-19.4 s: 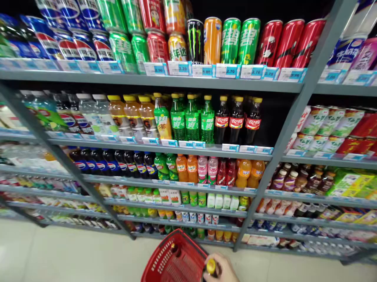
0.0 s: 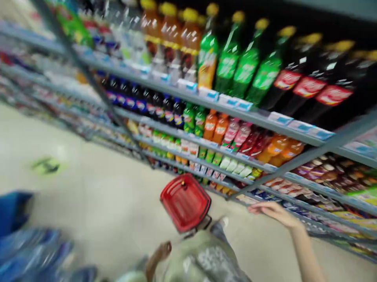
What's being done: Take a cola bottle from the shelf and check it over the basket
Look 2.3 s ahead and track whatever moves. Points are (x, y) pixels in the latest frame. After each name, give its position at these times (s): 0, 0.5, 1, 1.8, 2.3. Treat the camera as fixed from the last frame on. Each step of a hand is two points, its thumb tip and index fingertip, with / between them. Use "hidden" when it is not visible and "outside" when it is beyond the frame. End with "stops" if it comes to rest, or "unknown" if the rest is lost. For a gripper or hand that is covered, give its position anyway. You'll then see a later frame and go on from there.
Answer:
right hand: (258, 208)/(249, 209) (215, 241)/(211, 241) (220, 202)/(220, 203) (189, 186)/(188, 183) (187, 186)/(186, 181)

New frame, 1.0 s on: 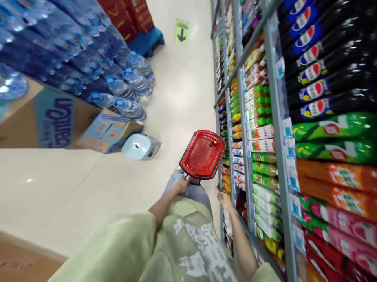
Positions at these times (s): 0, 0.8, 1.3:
right hand: (217, 196)/(216, 196) (215, 150)/(217, 146) (214, 147)/(218, 142)

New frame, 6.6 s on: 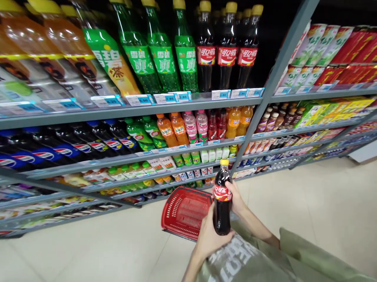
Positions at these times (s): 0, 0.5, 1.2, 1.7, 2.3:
cola bottle with yellow cap and red label: (222, 199) (224, 199) (226, 201) (228, 203) (233, 208)
left hand: (230, 233)/(217, 202) (225, 228)/(214, 201) (228, 229)/(216, 203) (220, 224)/(212, 213) (209, 231)/(215, 228)
right hand: (224, 182)/(217, 181) (228, 175)/(222, 179) (237, 173)/(225, 180) (247, 173)/(237, 171) (247, 176)/(237, 175)

